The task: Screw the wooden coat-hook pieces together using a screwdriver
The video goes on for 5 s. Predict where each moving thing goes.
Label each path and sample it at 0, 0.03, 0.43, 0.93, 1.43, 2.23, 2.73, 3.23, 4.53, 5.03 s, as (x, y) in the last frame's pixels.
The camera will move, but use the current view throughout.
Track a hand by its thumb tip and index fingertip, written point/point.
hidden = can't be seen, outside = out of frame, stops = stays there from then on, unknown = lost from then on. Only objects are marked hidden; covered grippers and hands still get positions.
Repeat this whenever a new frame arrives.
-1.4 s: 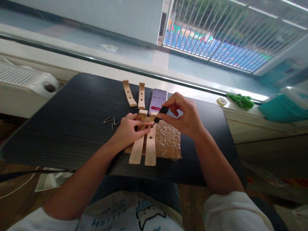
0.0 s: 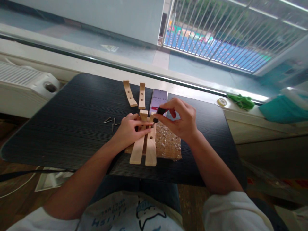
right hand: (155, 115)/(159, 110) (155, 116)/(158, 111) (164, 116)/(159, 112) (161, 116)/(155, 107) (158, 117)/(157, 109) (154, 116)/(163, 109) (160, 116)/(159, 110) (161, 117)/(159, 109) (155, 115)/(157, 107) (154, 114)/(161, 109)

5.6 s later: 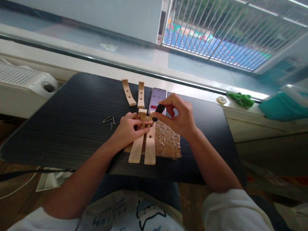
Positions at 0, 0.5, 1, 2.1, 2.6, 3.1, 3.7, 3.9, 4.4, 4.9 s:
black-handled screwdriver: (157, 114) (155, 115) (154, 116) (154, 115) (156, 116) (180, 109) (189, 111) stops
left hand: (149, 128)/(152, 122) (149, 128)/(151, 122) (149, 129)/(152, 123) (149, 127)/(151, 122) (149, 127)/(151, 122) (149, 127)/(151, 122) (148, 126)/(150, 123) (144, 123)/(144, 124) (115, 111)/(111, 119) (104, 115)/(104, 113)
right hand: (153, 113)/(160, 110) (157, 114)/(157, 108) (158, 116)/(157, 108) (150, 114)/(158, 109) (152, 116)/(156, 111) (189, 102)/(187, 101) (201, 105)/(196, 105) stops

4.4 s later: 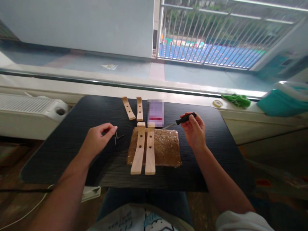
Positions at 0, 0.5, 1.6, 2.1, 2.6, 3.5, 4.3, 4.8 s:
black-handled screwdriver: (181, 121) (181, 121) (180, 121) (180, 121) (179, 122) (172, 130) (170, 127) (172, 125)
small metal screw: hidden hidden hidden hidden (115, 131) (137, 133) (133, 131) (134, 131)
left hand: (117, 127)/(114, 135) (108, 131)/(108, 129) (118, 139)/(118, 137) (118, 136)/(118, 136) (112, 130)/(112, 129) (137, 133)/(135, 132) (129, 133)/(129, 131) (131, 133)/(132, 131)
right hand: (189, 115)/(187, 115) (190, 115)/(188, 114) (188, 115)/(186, 115) (189, 115)/(186, 115) (187, 116)/(184, 116) (179, 126)/(176, 123) (178, 121)/(176, 120) (180, 119)/(178, 119)

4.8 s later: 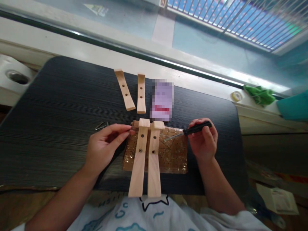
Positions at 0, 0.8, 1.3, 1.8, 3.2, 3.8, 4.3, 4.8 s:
black-handled screwdriver: (189, 131) (195, 130) (193, 132) (195, 134) (192, 147) (179, 160) (167, 163) (163, 170)
small metal screw: (133, 129) (135, 132) (154, 148) (156, 152) (154, 152) stops
left hand: (129, 132)/(130, 129) (132, 134)/(131, 133) (149, 149)/(151, 149) (153, 151)/(154, 152) stops
right hand: (205, 126)/(200, 123) (213, 128)/(207, 123) (210, 129)/(203, 125) (212, 131)/(206, 126) (210, 146)/(203, 138) (184, 160)/(183, 155) (168, 165)/(164, 160) (173, 170)/(153, 165)

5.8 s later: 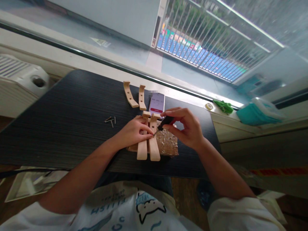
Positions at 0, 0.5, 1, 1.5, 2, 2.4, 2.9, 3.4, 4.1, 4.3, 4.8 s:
left hand: (153, 136)/(154, 135) (150, 133)/(153, 134) stops

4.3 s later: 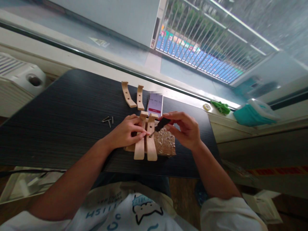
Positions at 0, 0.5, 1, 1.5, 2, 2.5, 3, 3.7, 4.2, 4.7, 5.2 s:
right hand: (165, 127)/(162, 118) (163, 127)/(162, 117) (161, 127)/(164, 117) (160, 128)/(163, 117) (166, 127)/(165, 117) (165, 127)/(161, 119) (164, 126)/(161, 117) (161, 127)/(163, 117) (159, 128)/(165, 117) (158, 127)/(165, 116) (165, 128)/(163, 119)

